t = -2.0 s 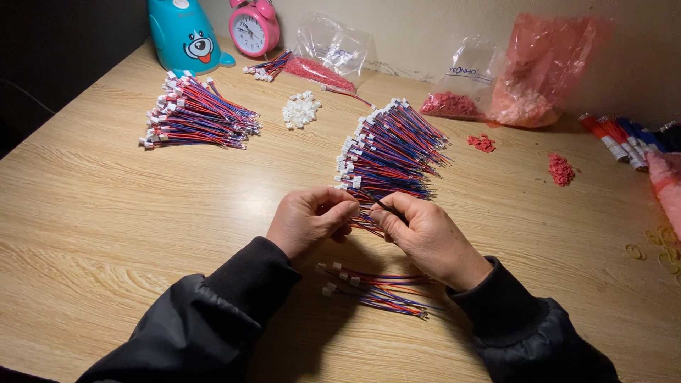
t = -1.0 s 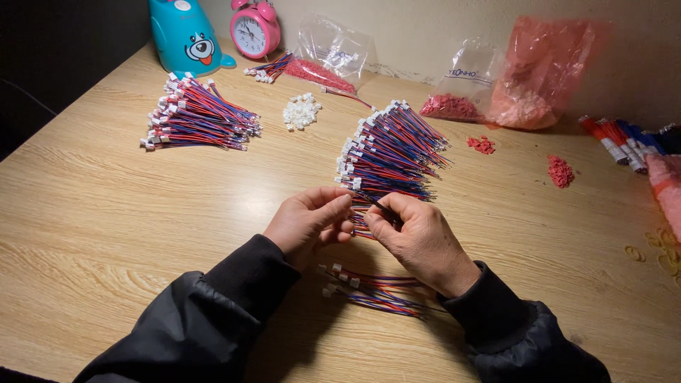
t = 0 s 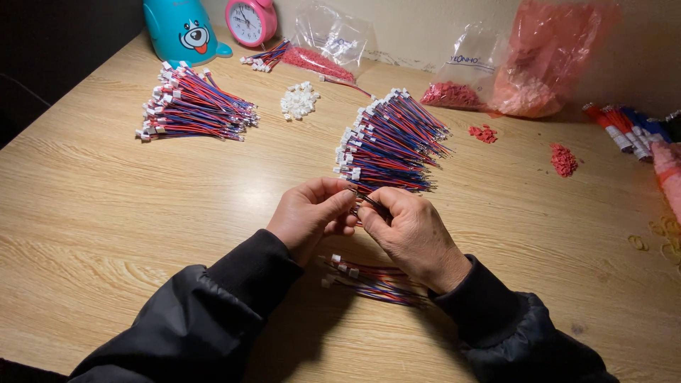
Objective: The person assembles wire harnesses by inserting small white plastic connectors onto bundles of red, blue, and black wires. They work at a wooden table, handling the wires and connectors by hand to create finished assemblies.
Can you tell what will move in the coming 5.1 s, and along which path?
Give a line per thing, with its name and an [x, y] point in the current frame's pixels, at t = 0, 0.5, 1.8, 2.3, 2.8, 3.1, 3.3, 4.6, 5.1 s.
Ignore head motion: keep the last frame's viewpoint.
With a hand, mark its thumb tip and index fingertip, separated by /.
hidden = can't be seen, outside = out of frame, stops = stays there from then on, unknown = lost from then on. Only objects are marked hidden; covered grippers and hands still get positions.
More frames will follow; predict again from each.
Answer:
bunch of black wires: [371, 202] [409, 161] [376, 232] [373, 215] [375, 215] [372, 216] [371, 216] [390, 202] [387, 201]
red and blue wire harness with white connector: [355, 211] [375, 227] hidden hidden hidden hidden hidden hidden hidden
red and blue wire harness with white connector: hidden hidden [362, 257] [371, 256] [379, 254] [375, 251] [373, 250] [364, 215] [363, 214]
left hand: [356, 192]/[355, 190] [347, 185]/[345, 180] [344, 213]/[349, 202] [349, 234]/[350, 230] [359, 228]/[361, 219] [373, 228]/[373, 220] [367, 228]/[367, 221] [354, 206]/[358, 210] [357, 203]/[360, 203]
right hand: [363, 210]/[365, 214] [407, 171]/[401, 185] [373, 252]/[375, 253] [376, 228]/[375, 241] [371, 229]/[372, 239] [356, 225]/[359, 240] [351, 224]/[355, 239] [372, 218]/[374, 219] [373, 214]/[377, 216]

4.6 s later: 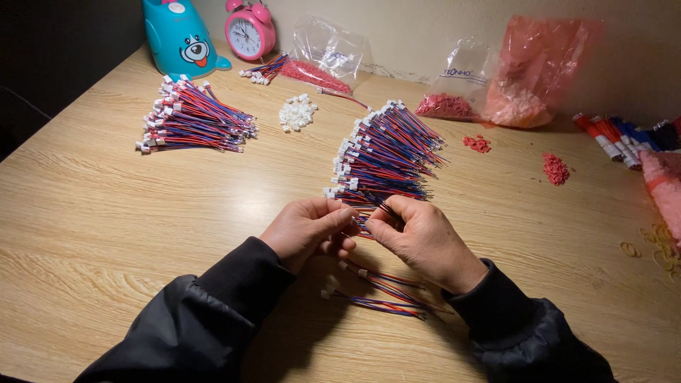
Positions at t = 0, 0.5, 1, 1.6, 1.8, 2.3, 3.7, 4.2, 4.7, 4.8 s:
red and blue wire harness with white connector: [383, 277] [383, 277] [383, 277] [383, 277] [383, 277] [383, 277] [359, 226] stops
left hand: [351, 214]/[355, 218] [354, 211]/[357, 211] [353, 209]/[357, 211] [358, 217]/[361, 217] [355, 210]/[357, 208] [343, 225]/[349, 216] [351, 223]/[352, 218] stops
right hand: [369, 226]/[371, 227] [370, 222]/[374, 224] [371, 224]/[375, 225] [368, 226]/[372, 227] [369, 216]/[368, 218] [378, 211]/[374, 218] [370, 223]/[368, 227] [371, 224]/[371, 223] [370, 228]/[371, 229] [367, 230]/[368, 231]

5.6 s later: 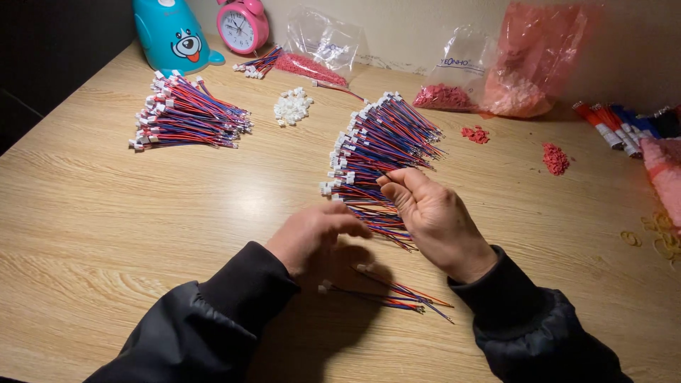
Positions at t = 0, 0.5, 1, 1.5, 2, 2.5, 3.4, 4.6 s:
bunch of black wires: [383, 172] [371, 200] [363, 206] [377, 200] [379, 200] [381, 200] [378, 205] [367, 210]
red and blue wire harness with white connector: [410, 293] [393, 274] [361, 222] [360, 219] [359, 217] [359, 217] [359, 218] hidden
left hand: [365, 251]/[370, 234] [362, 270]/[359, 257] [356, 214]/[358, 206] [348, 211]/[352, 204] [350, 212]/[352, 195] [350, 213]/[352, 203] [353, 214]/[356, 204] [345, 261]/[349, 253]
right hand: [387, 182]/[379, 187] [372, 208]/[370, 216] [369, 215]/[366, 220] [370, 212]/[367, 211] [370, 213]/[368, 213] [369, 214]/[367, 211] [365, 218]/[365, 217] [370, 215]/[368, 219]

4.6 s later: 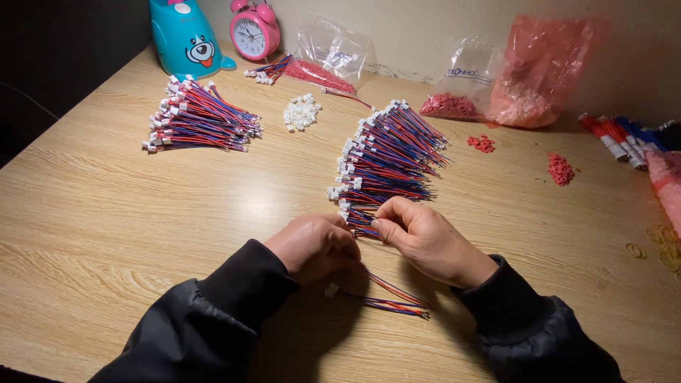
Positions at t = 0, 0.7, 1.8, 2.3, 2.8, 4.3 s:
red and blue wire harness with white connector: [387, 286] [365, 231] [365, 224] stops
left hand: [350, 266]/[354, 259] [356, 230]/[356, 220] [355, 220]/[359, 212] stops

